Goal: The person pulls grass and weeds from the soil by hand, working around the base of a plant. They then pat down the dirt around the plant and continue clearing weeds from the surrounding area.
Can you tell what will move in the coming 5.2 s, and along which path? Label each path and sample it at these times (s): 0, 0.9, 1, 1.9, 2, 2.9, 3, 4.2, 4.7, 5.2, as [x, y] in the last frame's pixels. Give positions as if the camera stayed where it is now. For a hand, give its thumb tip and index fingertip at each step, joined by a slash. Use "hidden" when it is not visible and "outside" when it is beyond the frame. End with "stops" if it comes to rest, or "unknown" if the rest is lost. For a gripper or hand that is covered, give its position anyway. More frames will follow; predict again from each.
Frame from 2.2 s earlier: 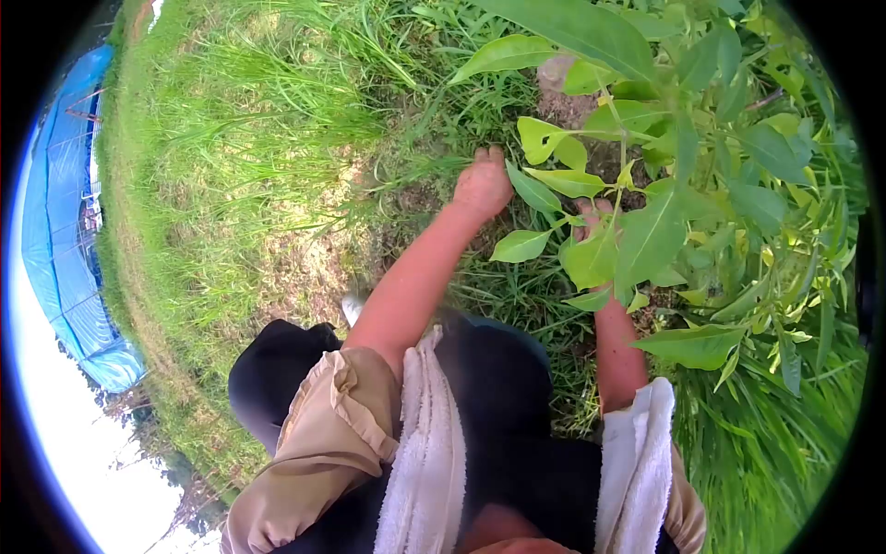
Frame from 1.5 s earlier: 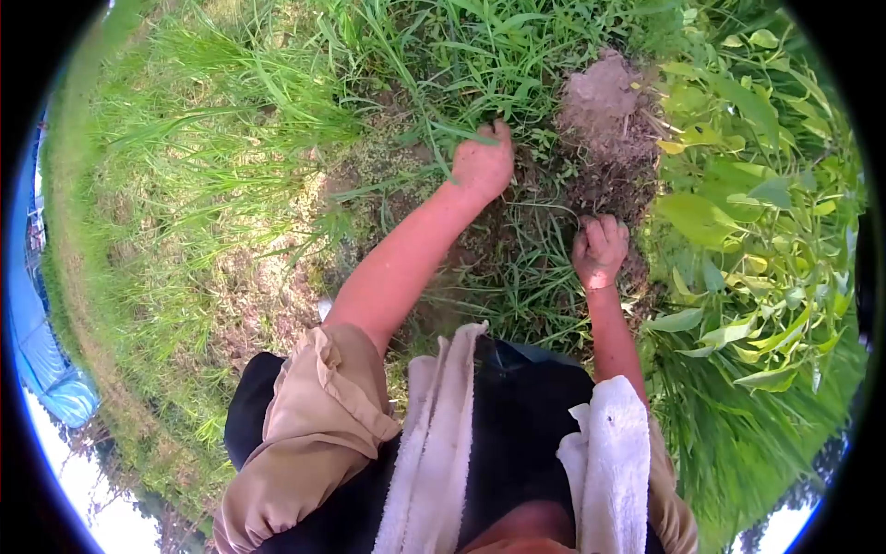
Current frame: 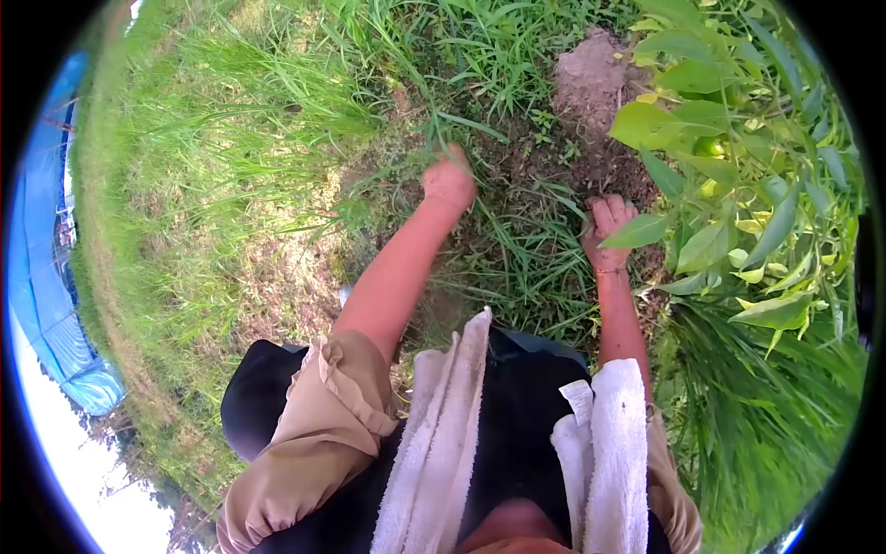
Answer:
bunch of long green grass: hidden hidden hidden hidden hidden hidden hidden [365, 86] [334, 103] [371, 124]
left hand: [462, 169]/[460, 158] [514, 91]/[517, 83] [521, 140]/[527, 133] [508, 118]/[517, 84] [501, 103]/[503, 81] [486, 86]/[485, 76] [491, 127]/[495, 114] [413, 81]/[409, 74] [369, 97]/[355, 76] [404, 121]/[400, 115]
right hand: [595, 216]/[591, 202] [598, 217]/[592, 203] [596, 219]/[594, 204] [630, 225]/[621, 204] [593, 231]/[603, 208] [598, 226]/[596, 203] [597, 227]/[597, 206] [600, 231]/[597, 213] [594, 224]/[591, 203] [590, 227]/[596, 204]

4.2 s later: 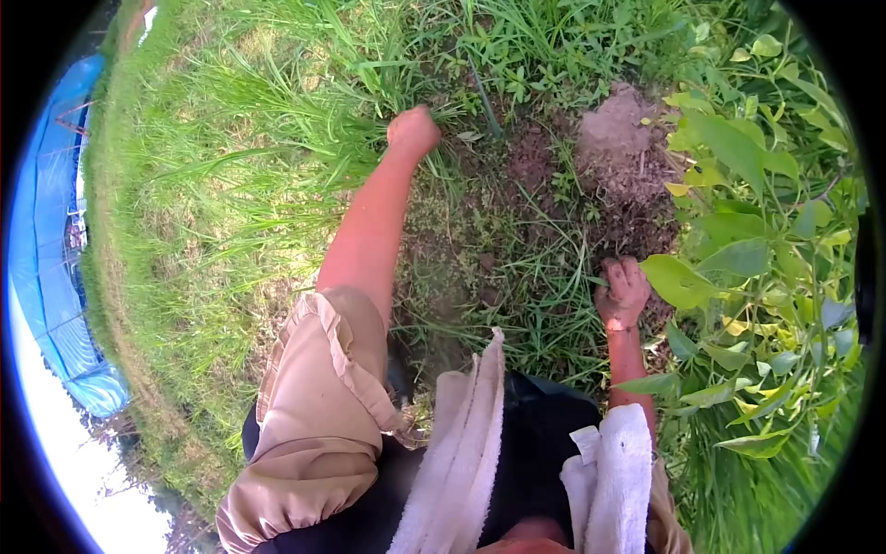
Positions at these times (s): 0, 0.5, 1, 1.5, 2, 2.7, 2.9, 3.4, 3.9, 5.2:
bunch of long green grass: [381, 132] [349, 148] [387, 175] [376, 192] [392, 197] [370, 224] [367, 216] [466, 244] [374, 234] [463, 262]
left hand: [430, 129]/[426, 119] [384, 143]/[370, 119] [421, 172]/[416, 165] [394, 175]/[389, 152] [391, 177]/[387, 167] [360, 182]/[350, 168] [357, 184]/[350, 182] [481, 254]/[480, 238] [352, 203]/[343, 196] [442, 269]/[444, 246]

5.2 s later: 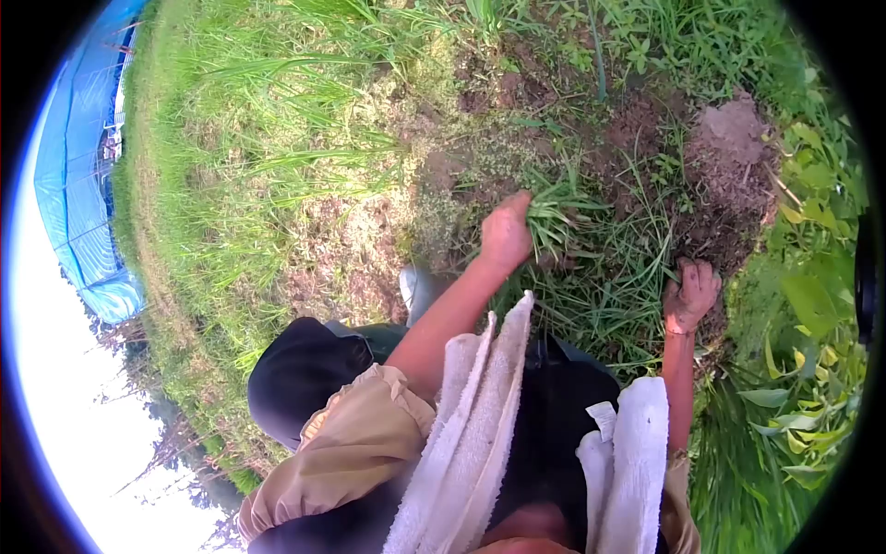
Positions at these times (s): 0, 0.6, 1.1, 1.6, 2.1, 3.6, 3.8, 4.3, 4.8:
bunch of long green grass: [543, 219] [405, 174] [527, 220] [434, 199] [395, 213] [622, 284] [638, 324] [598, 248] [598, 248]
left hand: [519, 220]/[526, 197] [404, 152]/[399, 151] [516, 224]/[515, 200] [424, 201]/[411, 196] [371, 192]/[368, 195] [600, 320]/[613, 300] [491, 225]/[485, 201] [469, 201]/[464, 203] [628, 352]/[643, 334]
right hand: [681, 279]/[683, 259] [682, 277]/[686, 257] [681, 274]/[681, 256] [677, 281]/[677, 260] [676, 279]/[679, 260] [623, 291]/[627, 274] [679, 353]/[695, 324] [704, 336]/[718, 315] [669, 415]/[674, 394]

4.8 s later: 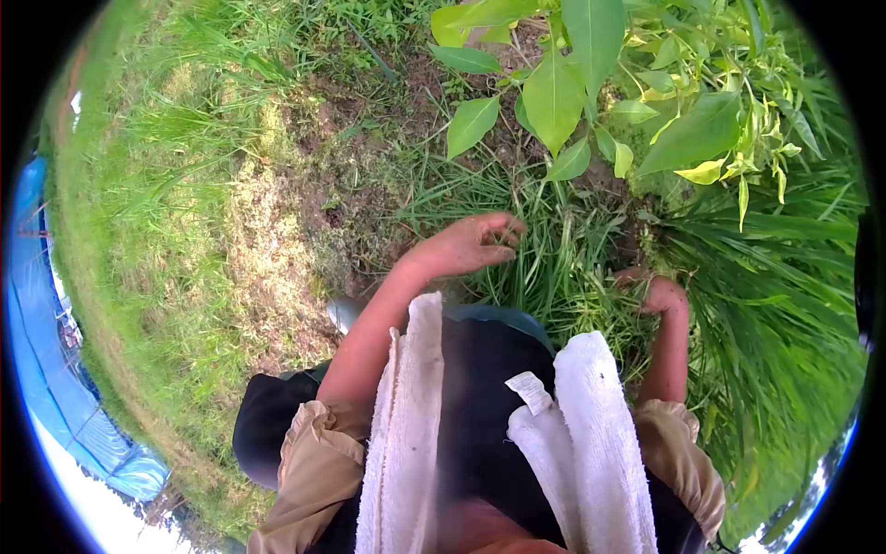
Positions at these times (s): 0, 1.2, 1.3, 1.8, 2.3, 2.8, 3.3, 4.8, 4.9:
left hand: [511, 254]/[520, 232] [306, 103]/[308, 84] [307, 100]/[306, 93] [298, 91]/[307, 66] [291, 89]/[287, 94] [294, 90]/[290, 94] [291, 92]/[285, 98] [298, 131]/[306, 120] [299, 82]/[306, 69]
right hand: [625, 296]/[615, 273] [519, 117]/[506, 101] [521, 120]/[508, 105] [522, 126]/[511, 108] [515, 126]/[517, 112] [518, 157]/[534, 133] [507, 128]/[513, 106] [515, 137]/[520, 113] [516, 139]/[521, 115]

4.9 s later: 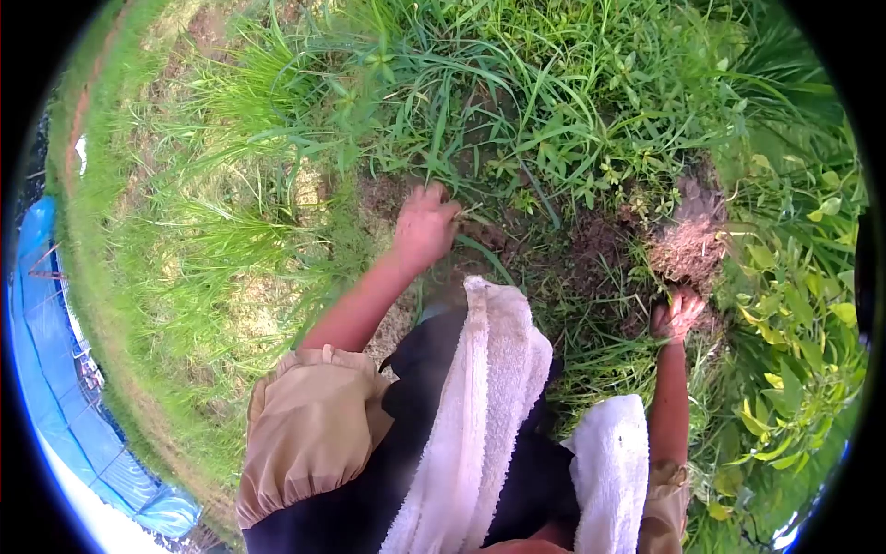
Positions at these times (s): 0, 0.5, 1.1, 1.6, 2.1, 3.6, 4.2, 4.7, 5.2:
left hand: [451, 226]/[455, 207] [463, 151]/[464, 147] [427, 164]/[427, 158] [524, 165]/[525, 148] [576, 227]/[604, 215] [646, 174]/[670, 153] [678, 171]/[711, 147] [665, 179]/[673, 172] [670, 130]/[681, 119]

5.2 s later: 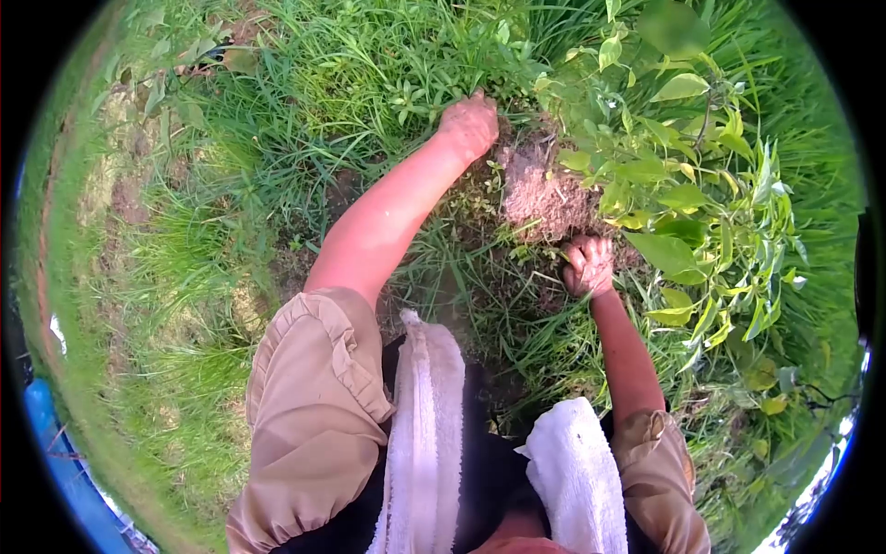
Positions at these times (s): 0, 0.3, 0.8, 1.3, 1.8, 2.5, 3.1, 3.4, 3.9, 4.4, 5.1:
small handful of leafy weeds: hidden hidden [411, 112] [411, 112] [411, 112] [411, 112] [387, 136] [398, 160] [382, 155] [422, 186] [430, 226]
left hand: [477, 118]/[486, 101] [442, 176]/[450, 158] [447, 135]/[450, 124] [432, 117]/[432, 107] [421, 152]/[434, 122] [433, 152]/[439, 131] [399, 148]/[387, 115] [413, 171]/[418, 159] [406, 165]/[391, 150] [435, 228]/[447, 202] [437, 295]/[445, 285]

